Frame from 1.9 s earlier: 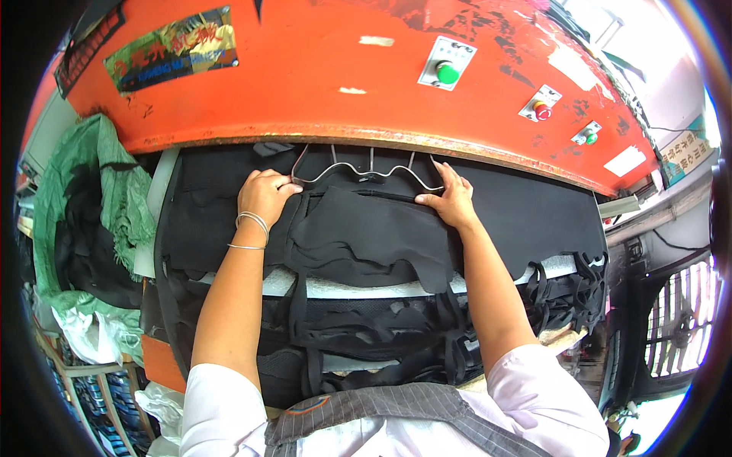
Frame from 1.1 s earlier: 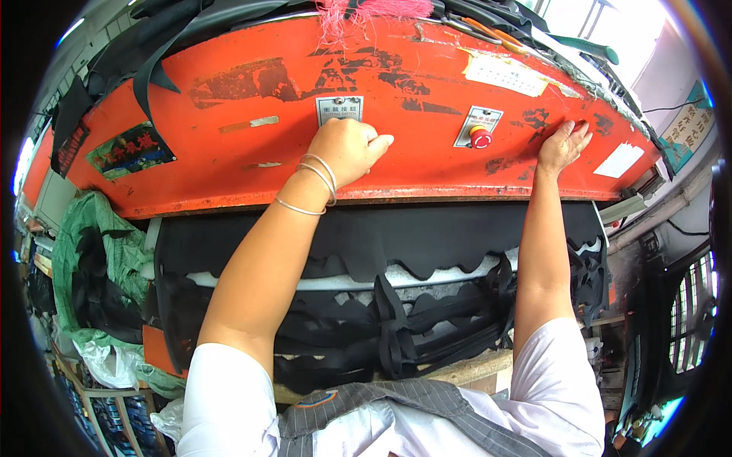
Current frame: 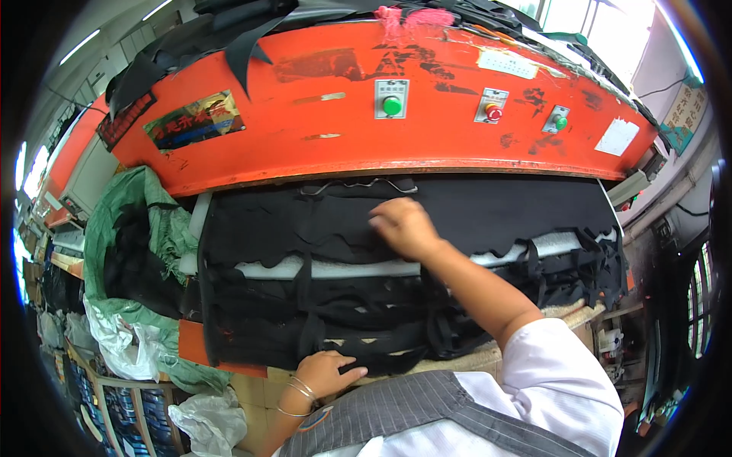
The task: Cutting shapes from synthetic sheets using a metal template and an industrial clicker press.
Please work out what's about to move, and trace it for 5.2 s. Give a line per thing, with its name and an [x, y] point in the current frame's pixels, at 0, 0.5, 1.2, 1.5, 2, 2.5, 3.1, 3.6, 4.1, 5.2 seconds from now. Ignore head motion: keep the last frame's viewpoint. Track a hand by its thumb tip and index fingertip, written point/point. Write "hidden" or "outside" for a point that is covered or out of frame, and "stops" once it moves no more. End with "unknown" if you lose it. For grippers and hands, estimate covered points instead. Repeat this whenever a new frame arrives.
wavy metal cutting die: [359, 185] [354, 174] [352, 171] [346, 173] [347, 169] [359, 154] [518, 185] [518, 181] [509, 189] [470, 213]
left hand: [360, 371]/[348, 361] [319, 199]/[317, 194] [320, 197]/[319, 197] [324, 204]/[323, 204] [314, 202]/[311, 197] [327, 184]/[319, 161] [401, 174]/[397, 156] [417, 174]/[409, 154] [429, 244]/[420, 237] [430, 245]/[424, 241]
right hand: [377, 222]/[376, 214] [405, 200]/[410, 195] [371, 156]/[375, 113] [363, 206]/[368, 182] [374, 199]/[363, 180] [368, 187]/[376, 177] [509, 160]/[509, 160] [536, 217]/[539, 201] [529, 219]/[533, 212] [511, 237]/[516, 227]

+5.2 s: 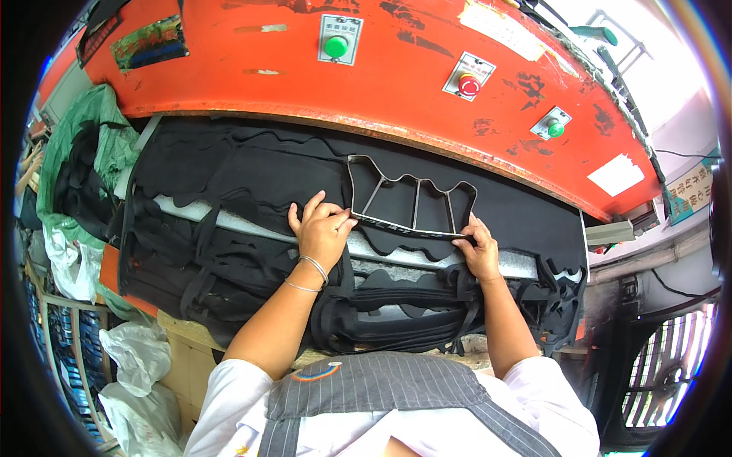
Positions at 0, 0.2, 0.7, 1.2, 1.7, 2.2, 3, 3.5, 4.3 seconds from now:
wavy metal cutting die: [411, 200] [416, 198] [493, 218] [493, 218] [493, 218] [493, 218] [440, 173] [432, 154] [427, 151]
left hand: [353, 223]/[349, 217] [356, 219]/[351, 214] [366, 166]/[361, 161] [417, 314]/[398, 323] [418, 351]/[407, 348] [411, 336]/[399, 329] [396, 182]/[391, 163] [388, 207]/[385, 192] [372, 159]/[369, 156]
right hand: [454, 243]/[463, 233] [456, 240]/[465, 231] [604, 200]/[621, 190] [612, 170]/[630, 167] [520, 251]/[544, 236] [473, 289]/[477, 281] [445, 223]/[443, 213] [437, 192]/[435, 175] [460, 188]/[464, 180]

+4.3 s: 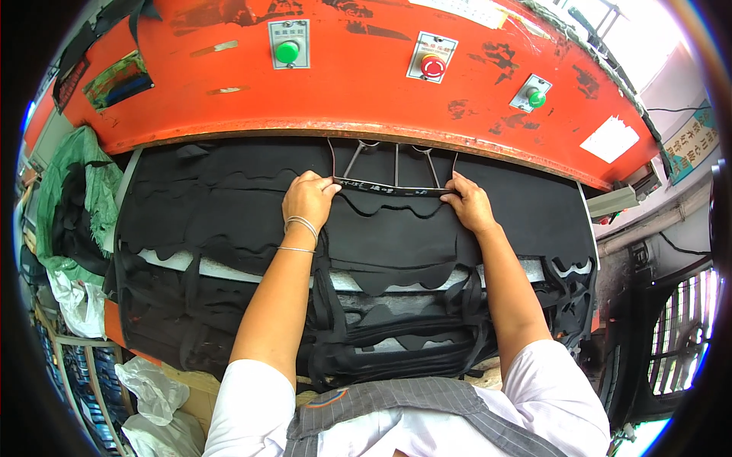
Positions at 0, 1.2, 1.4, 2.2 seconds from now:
wavy metal cutting die: [393, 168] hidden hidden [412, 195]
left hand: [336, 187]/[332, 184] [376, 320]/[355, 323] [393, 397]/[378, 386] [370, 341]/[363, 338]
right hand: [444, 198]/[448, 188] [543, 186]/[569, 169] [457, 285]/[477, 251] [486, 258]/[493, 246]

